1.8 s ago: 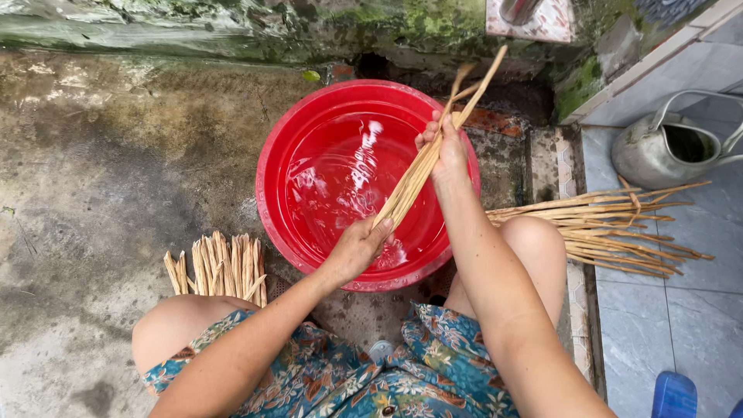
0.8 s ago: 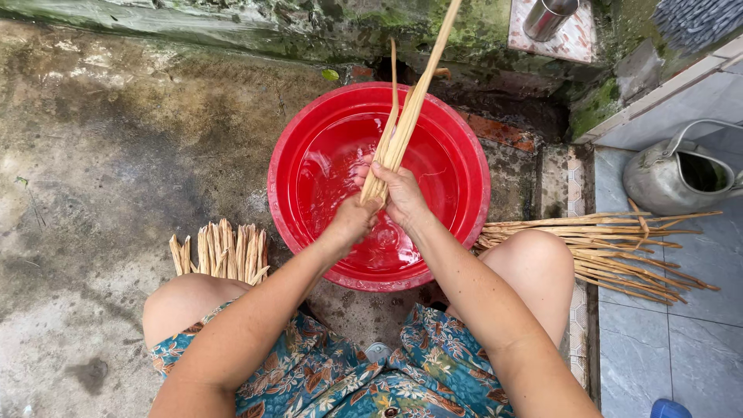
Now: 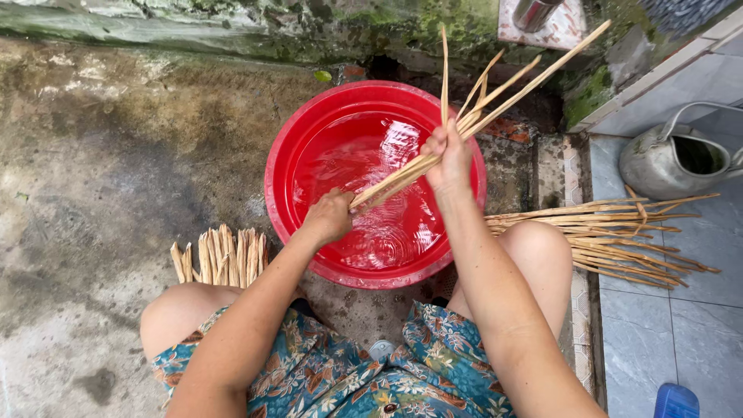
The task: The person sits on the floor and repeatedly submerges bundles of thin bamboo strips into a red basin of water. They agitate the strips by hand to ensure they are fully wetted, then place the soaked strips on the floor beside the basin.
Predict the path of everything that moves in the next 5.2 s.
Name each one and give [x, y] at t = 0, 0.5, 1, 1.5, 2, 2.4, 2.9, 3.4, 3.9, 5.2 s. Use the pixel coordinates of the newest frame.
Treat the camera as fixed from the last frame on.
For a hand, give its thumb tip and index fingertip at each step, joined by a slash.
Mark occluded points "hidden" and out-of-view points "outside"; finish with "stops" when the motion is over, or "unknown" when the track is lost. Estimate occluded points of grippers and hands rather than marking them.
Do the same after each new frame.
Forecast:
small bundle of pale bamboo strips: [439, 151] [416, 169] [412, 167] [420, 187] [338, 163] [348, 182] [341, 171] [348, 191] [347, 175] [332, 187]
left hand: [355, 214]/[355, 193] [384, 198]/[382, 189] [397, 200]/[393, 181] [409, 202]/[398, 208] [341, 119]/[328, 114] [371, 226]/[340, 203] [353, 182]/[352, 187] [363, 206]/[370, 220] [339, 157]/[332, 153] [388, 243]/[385, 246]
right hand: [453, 117]/[441, 112] [451, 120]/[440, 116] [449, 116]/[428, 126] [498, 103]/[480, 102] [440, 132]/[425, 128] [382, 211]/[398, 204] [372, 207]/[365, 209] [358, 241]/[357, 244] [357, 215]/[353, 211] [383, 219]/[381, 224]

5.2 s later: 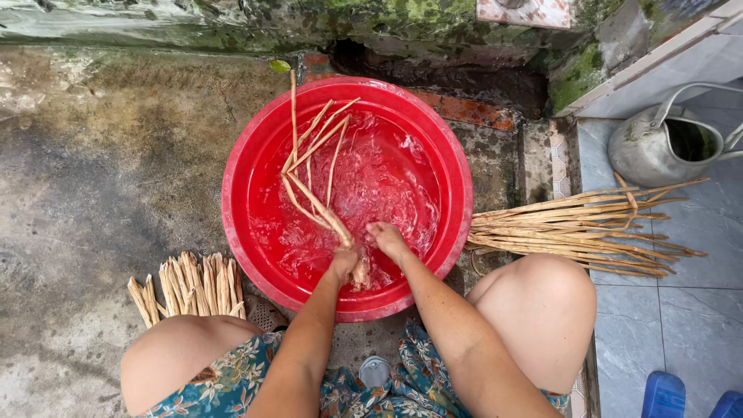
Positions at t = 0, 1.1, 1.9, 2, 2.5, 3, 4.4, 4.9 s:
small bundle of pale bamboo strips: [304, 192] [308, 192] [295, 190] [290, 194] [461, 111] outside hidden hidden
left hand: [370, 247]/[367, 248] [329, 251]/[319, 234] [309, 198]/[317, 211] [308, 187]/[316, 188] [287, 131]/[300, 133] [260, 145]/[268, 139] [208, 354]/[147, 367] [220, 350]/[162, 360]
right hand: [363, 222]/[362, 225] [310, 218]/[297, 222] [312, 232]/[313, 243] [313, 230]/[319, 237] [578, 152]/[570, 166] outside/[721, 219] [511, 104]/[503, 97] [472, 147]/[463, 143]

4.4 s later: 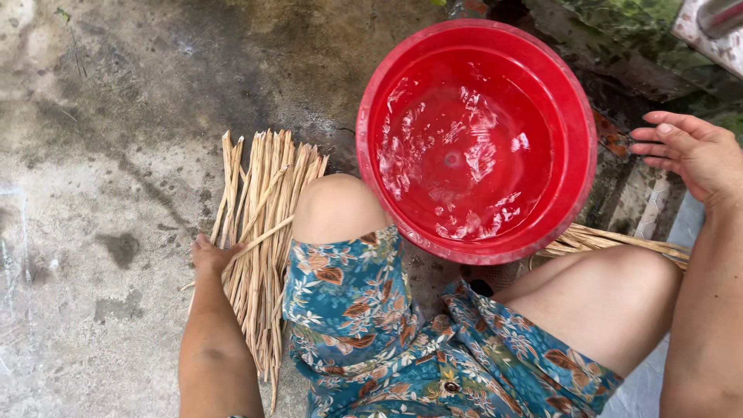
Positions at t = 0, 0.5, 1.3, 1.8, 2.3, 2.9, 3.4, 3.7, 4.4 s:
small bundle of pale bamboo strips: [223, 238] [230, 235] [199, 191] [297, 98] [433, 139] [413, 161] [444, 107] [438, 118] [467, 131]
left hand: [254, 236]/[195, 223] [261, 238]/[206, 224] [220, 200]/[214, 205] [361, 130]/[363, 115] [415, 137]/[427, 104] [407, 178]/[405, 162] [463, 119]/[453, 110] [444, 57]/[449, 66] [491, 122]/[486, 137]
right hand: [659, 128]/[648, 119] [587, 155]/[576, 149] [545, 146]/[543, 134] [440, 179]/[459, 112] [457, 188]/[454, 185] [425, 221]/[418, 212] [451, 170]/[458, 158] [445, 188]/[456, 182] [449, 154]/[446, 150]

